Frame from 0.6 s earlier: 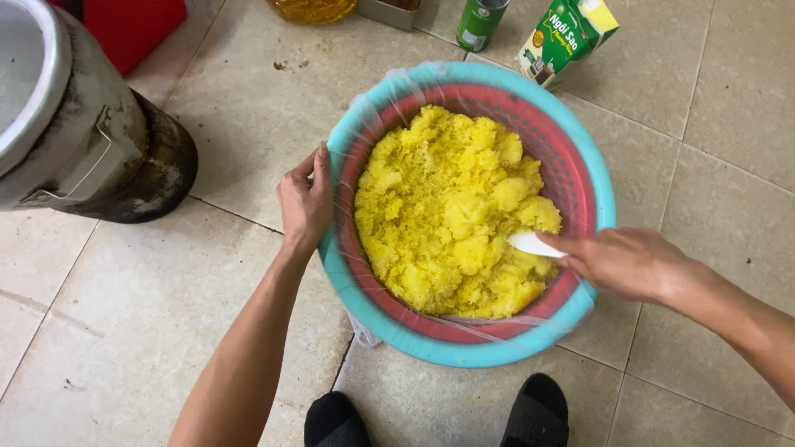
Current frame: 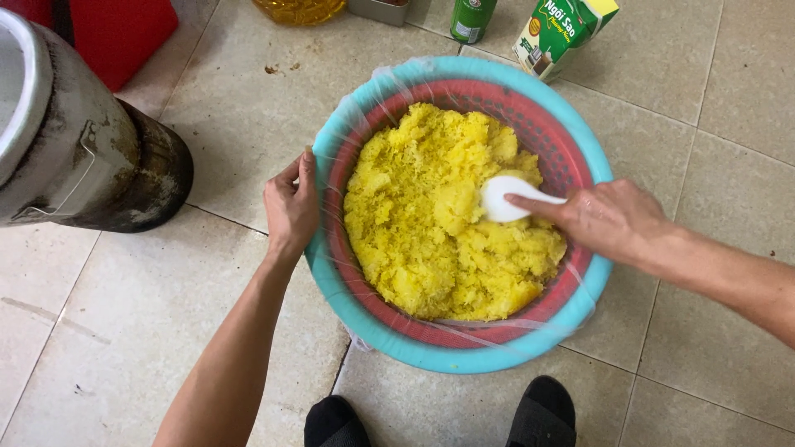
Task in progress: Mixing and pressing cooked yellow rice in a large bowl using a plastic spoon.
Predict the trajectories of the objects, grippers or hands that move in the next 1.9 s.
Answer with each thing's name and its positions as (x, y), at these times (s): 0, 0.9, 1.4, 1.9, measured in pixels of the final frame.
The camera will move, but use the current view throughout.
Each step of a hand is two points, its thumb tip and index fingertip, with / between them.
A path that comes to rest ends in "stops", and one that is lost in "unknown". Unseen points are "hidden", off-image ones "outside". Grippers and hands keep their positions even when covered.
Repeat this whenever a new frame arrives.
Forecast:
white plastic rice spoon: (518, 199) (534, 223) (547, 173) (566, 73)
left hand: (310, 152)/(314, 154) (299, 151)/(297, 155) (327, 215)/(332, 167) unknown
right hand: (578, 214)/(510, 199) (560, 261)/(520, 215) (561, 229)/(552, 158) (589, 105)/(583, 102)

